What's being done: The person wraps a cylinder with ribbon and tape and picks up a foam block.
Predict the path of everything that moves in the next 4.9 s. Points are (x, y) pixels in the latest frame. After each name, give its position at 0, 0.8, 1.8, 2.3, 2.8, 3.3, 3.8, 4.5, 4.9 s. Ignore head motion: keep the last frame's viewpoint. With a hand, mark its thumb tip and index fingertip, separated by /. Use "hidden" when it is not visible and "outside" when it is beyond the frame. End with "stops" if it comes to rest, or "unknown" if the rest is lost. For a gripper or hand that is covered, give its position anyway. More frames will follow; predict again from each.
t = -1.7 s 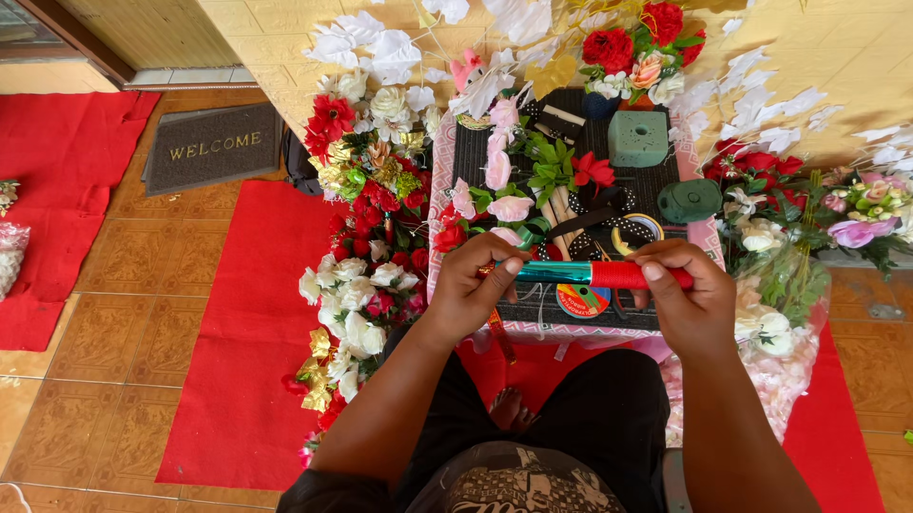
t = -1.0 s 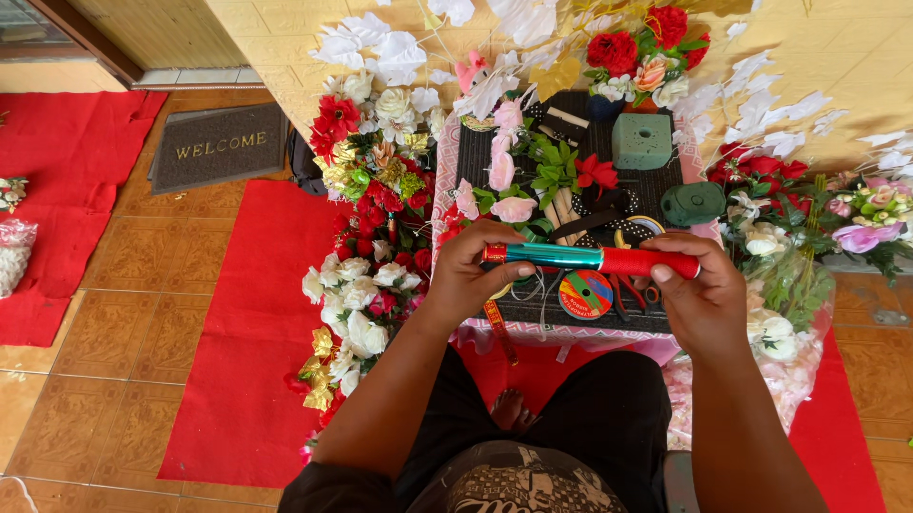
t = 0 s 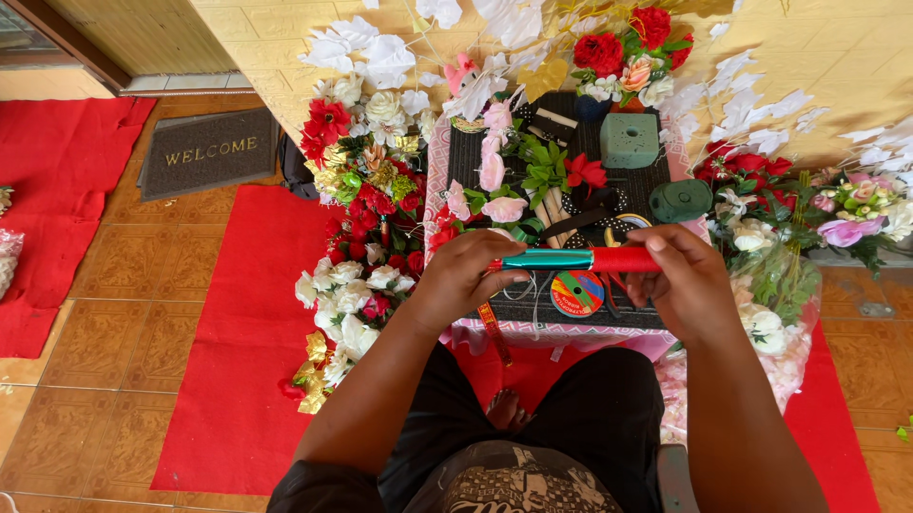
red and teal ribbon-wrapped cylinder: (585, 259) (583, 266) (584, 263) (543, 263) (550, 265) (556, 261) (559, 265) stops
left hand: (526, 272)/(526, 246) (529, 285)/(529, 249) (540, 256)/(526, 216) (527, 182)/(549, 196) (563, 190)/(572, 206) (562, 184)/(576, 204) (574, 190)/(586, 212) stops
right hand: (656, 245)/(636, 239) (626, 259)/(623, 259) (593, 288)/(601, 275) (532, 308)/(528, 304) (570, 278)/(530, 289) (576, 272)/(540, 272) (583, 276)/(535, 271) (580, 282)/(536, 278) (587, 281)/(543, 281)

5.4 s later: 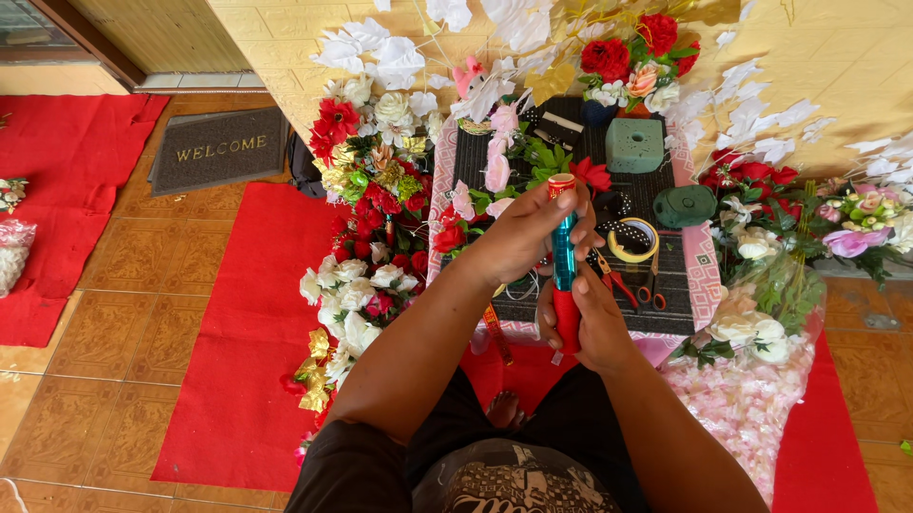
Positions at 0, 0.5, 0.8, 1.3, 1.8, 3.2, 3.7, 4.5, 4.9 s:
left hand: (570, 190)/(587, 209) (531, 234)/(598, 186) (555, 235)/(579, 185) (561, 228)/(573, 178) (537, 213)/(565, 182) (557, 215)/(583, 225) (570, 225)/(588, 240) (548, 203)/(568, 210) (560, 212)/(581, 217)
right hand: (585, 278)/(543, 274) (593, 282)/(545, 279) (589, 282)/(542, 278) (584, 283)/(537, 283) (590, 287)/(544, 301) (587, 279)/(533, 294) (581, 290)/(537, 283) (563, 278)/(554, 248) (571, 279)/(561, 271)

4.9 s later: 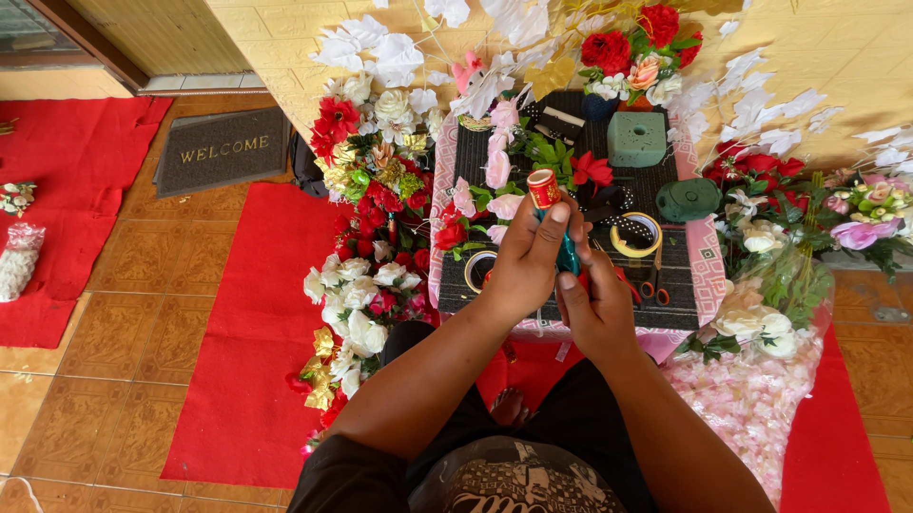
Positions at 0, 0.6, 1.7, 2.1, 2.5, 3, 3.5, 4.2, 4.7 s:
red and teal ribbon-wrapped cylinder: (566, 259) (570, 262) (570, 271) (570, 266) (567, 263) (568, 285) (567, 287) (558, 256) (557, 265)
left hand: (559, 207)/(580, 212) (561, 223)/(584, 208) (558, 239)/(572, 210) (562, 231)/(573, 211) (557, 228)/(559, 205) (568, 243)/(587, 232) (571, 246)/(588, 233) (529, 215)/(561, 193) (556, 226)/(583, 207)
right hand: (572, 275)/(561, 267) (580, 279)/(566, 266) (582, 288)/(556, 274) (579, 281)/(563, 267) (565, 276)/(571, 243) (576, 287)/(541, 285) (571, 293)/(540, 290) (552, 302)/(574, 282) (556, 313)/(541, 313)

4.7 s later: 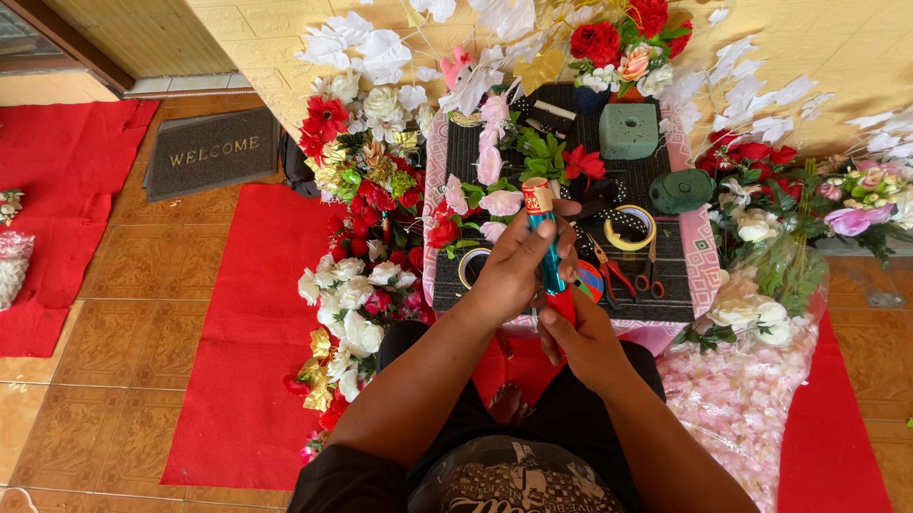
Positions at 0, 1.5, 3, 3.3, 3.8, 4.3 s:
red and teal ribbon-wrapped cylinder: (551, 264) (549, 293) (546, 265) (526, 206) (526, 197) (530, 230)
left hand: (548, 224)/(575, 204) (567, 268)/(580, 265) (538, 223)/(545, 211) (514, 169)/(526, 155) (518, 152)/(530, 149) (523, 187)/(530, 187)
right hand: (550, 311)/(535, 312) (596, 298)/(596, 255) (561, 357)/(551, 336) (599, 397)/(594, 378) (614, 414)/(617, 386) (584, 376)/(585, 367)

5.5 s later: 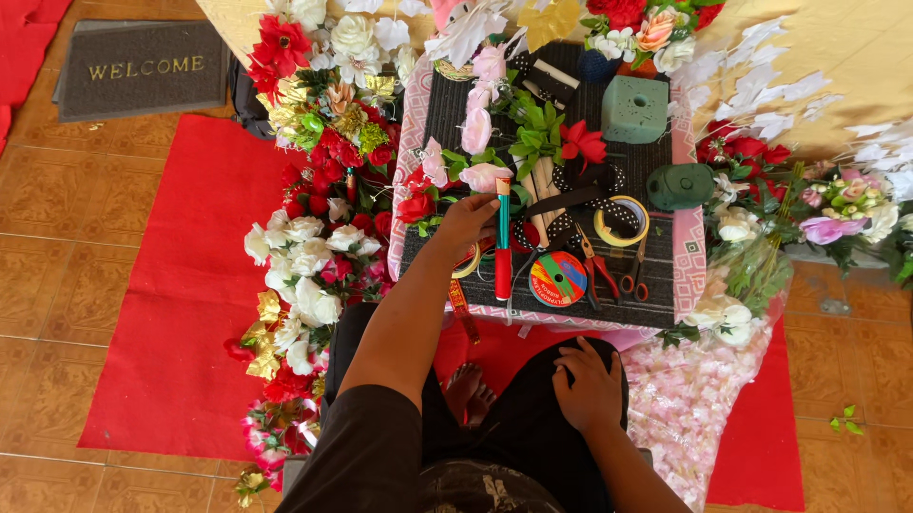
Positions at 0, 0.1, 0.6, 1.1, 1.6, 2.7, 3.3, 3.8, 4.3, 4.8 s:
red and teal ribbon-wrapped cylinder: (504, 239) (504, 240) (512, 239) (527, 249) (545, 288) (467, 346) (498, 299) (484, 313) (487, 349) (483, 356)
left hand: (496, 202)/(501, 198) (498, 202)/(502, 197) (506, 201)/(508, 195) (519, 208)/(524, 197) (541, 238)/(553, 221) (455, 303)/(462, 298) (491, 259)/(494, 255) (477, 277)/(480, 273) (483, 309)/(486, 304) (483, 315)/(485, 313)
right hand: (561, 372)/(554, 367) (560, 371)/(553, 367) (557, 376)/(550, 371) (560, 385)/(551, 377) (550, 391)/(540, 382) (607, 260)/(604, 256) (614, 228)/(616, 224) (615, 227)/(616, 223) (559, 221)/(561, 212) (460, 276)/(464, 275)

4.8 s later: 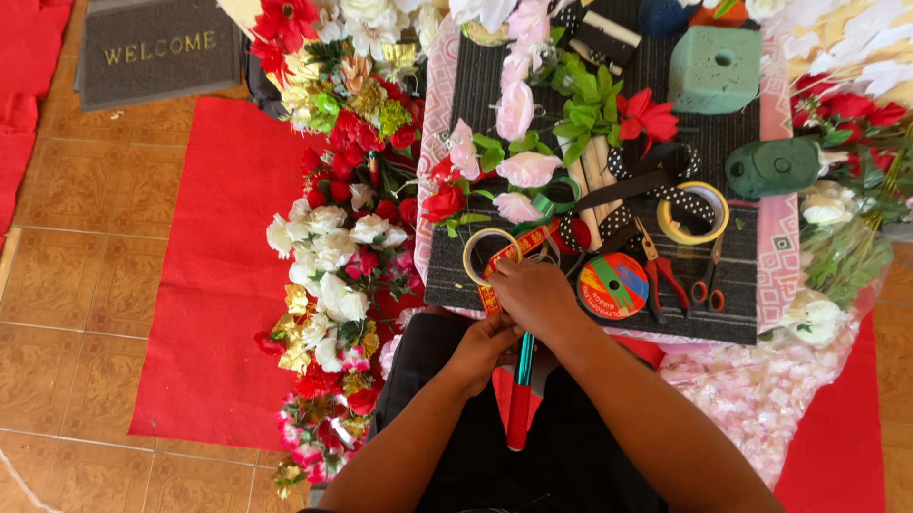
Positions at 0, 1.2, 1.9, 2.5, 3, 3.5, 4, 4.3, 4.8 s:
red and teal ribbon-wrapped cylinder: (522, 376) (571, 253) (587, 220) (605, 224) stops
yellow masking tape roll: (492, 256) (670, 268) (655, 290) (657, 291) (638, 330) (561, 365) (591, 384) (605, 381) (583, 404)
left hand: (522, 330)/(524, 326) (587, 218)/(580, 206) (598, 177)/(586, 169) (626, 188)/(623, 167) (651, 375)/(657, 314) (523, 348)/(552, 321) (534, 351)/(597, 362) (528, 380)/(569, 345) (595, 497)/(579, 355)
right hand: (495, 288)/(500, 287) (662, 306)/(668, 301) (649, 322)/(658, 321) (650, 323)/(659, 322) (640, 388)/(636, 354) (589, 421)/(592, 392) (640, 444)/(646, 397) (656, 435)/(673, 376) (617, 458)/(619, 413)

